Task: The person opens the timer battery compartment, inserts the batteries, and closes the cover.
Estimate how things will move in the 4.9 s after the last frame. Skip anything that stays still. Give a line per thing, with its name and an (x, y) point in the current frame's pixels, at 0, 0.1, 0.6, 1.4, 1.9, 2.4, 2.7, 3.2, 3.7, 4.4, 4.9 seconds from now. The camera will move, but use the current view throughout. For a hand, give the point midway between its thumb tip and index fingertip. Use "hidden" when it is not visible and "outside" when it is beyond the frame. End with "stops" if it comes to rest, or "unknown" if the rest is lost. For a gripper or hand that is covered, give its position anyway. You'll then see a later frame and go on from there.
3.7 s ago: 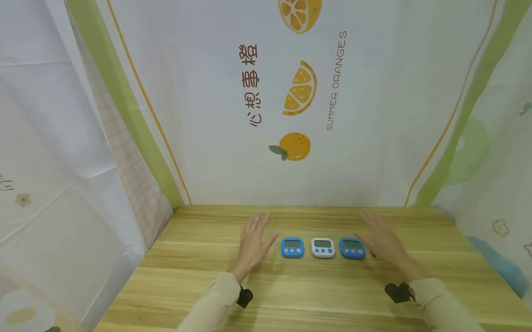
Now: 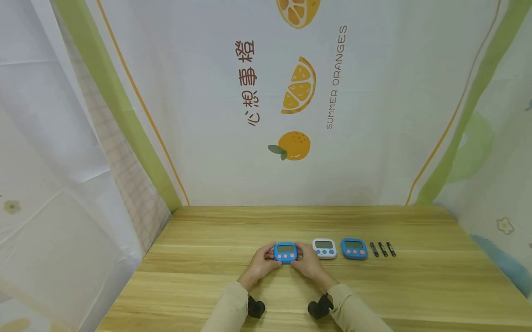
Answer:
blue digital timer: (285, 253) (285, 253) (286, 253) (286, 228) (286, 222) (285, 221) (285, 222) (285, 223) (285, 226) (286, 216) (282, 218)
left hand: (274, 254) (274, 254) (275, 254) (274, 227) (273, 221) (273, 221) (272, 223) (272, 223) (272, 222) (277, 221) (271, 216)
right hand: (289, 254) (289, 254) (289, 254) (291, 227) (291, 221) (290, 221) (290, 221) (290, 216) (289, 219) (293, 213) (289, 224)

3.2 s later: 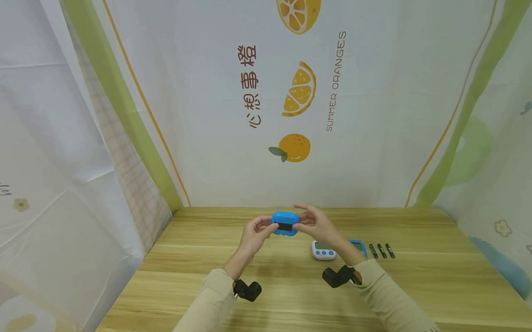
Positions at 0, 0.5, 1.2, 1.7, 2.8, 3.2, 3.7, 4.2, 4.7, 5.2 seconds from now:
blue digital timer: (285, 223) (285, 225) (286, 216) (282, 218) (281, 224) (283, 227) (286, 229) (282, 231) (283, 233) (279, 235)
blue battery cover: (286, 218) (288, 218) (292, 210) (290, 216) (289, 223) (292, 226) (296, 228) (295, 231) (297, 231) (302, 225)
right hand: (290, 216) (289, 219) (293, 213) (289, 224) (285, 219) (287, 223) (290, 225) (288, 226) (291, 228) (297, 222)

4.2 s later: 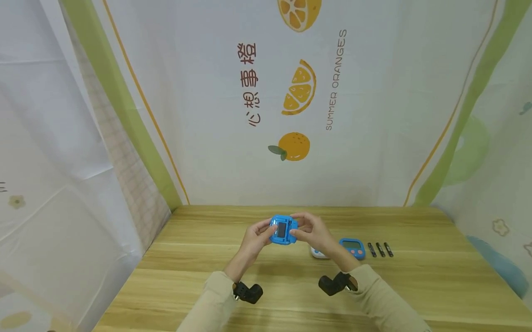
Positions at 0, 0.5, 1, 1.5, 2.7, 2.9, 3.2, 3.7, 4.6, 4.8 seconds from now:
blue battery cover: (294, 230) (296, 229) (301, 224) (301, 254) (299, 278) stops
right hand: (287, 225) (290, 226) (297, 220) (296, 250) (295, 274) (295, 275) (296, 274) (323, 252) (391, 245) (388, 249)

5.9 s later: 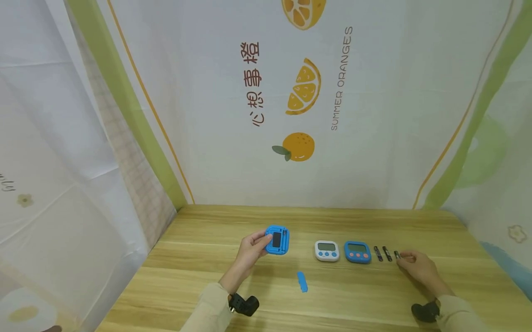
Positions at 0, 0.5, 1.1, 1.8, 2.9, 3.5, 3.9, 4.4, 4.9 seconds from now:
black AAA battery: (398, 257) (398, 257) (400, 252) (367, 239) (310, 251) (289, 245) stops
right hand: (397, 257) (397, 258) (400, 255) (366, 241) (305, 248) (285, 243) (283, 246) stops

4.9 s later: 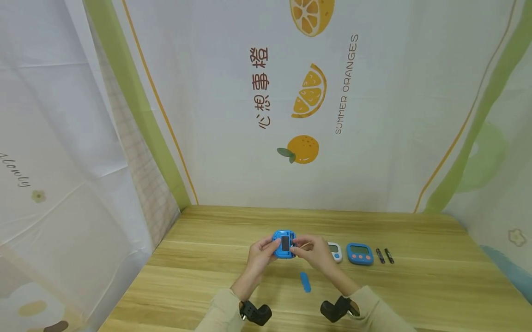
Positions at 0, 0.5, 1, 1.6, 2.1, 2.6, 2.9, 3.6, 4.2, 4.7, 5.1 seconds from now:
blue battery cover: (305, 281) (305, 281) (305, 281) (305, 281) (305, 281) (305, 281) (305, 281) (305, 281) (308, 272) (304, 247) (297, 244)
right hand: (287, 246) (287, 250) (292, 242) (293, 243) (293, 243) (300, 259) (300, 274) (300, 282) (303, 267) (300, 241) (293, 239)

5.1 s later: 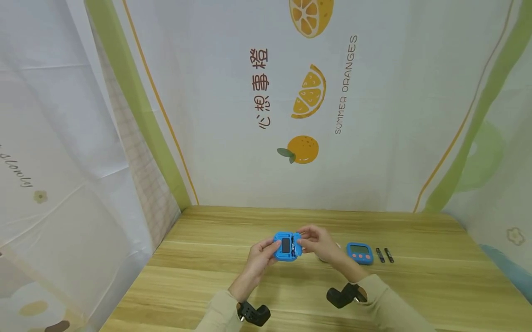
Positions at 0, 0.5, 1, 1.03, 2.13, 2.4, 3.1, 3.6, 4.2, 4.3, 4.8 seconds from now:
right hand: (293, 238) (290, 241) (289, 242) (289, 242) (291, 241) (290, 243) (290, 244) (290, 247) (288, 249) stops

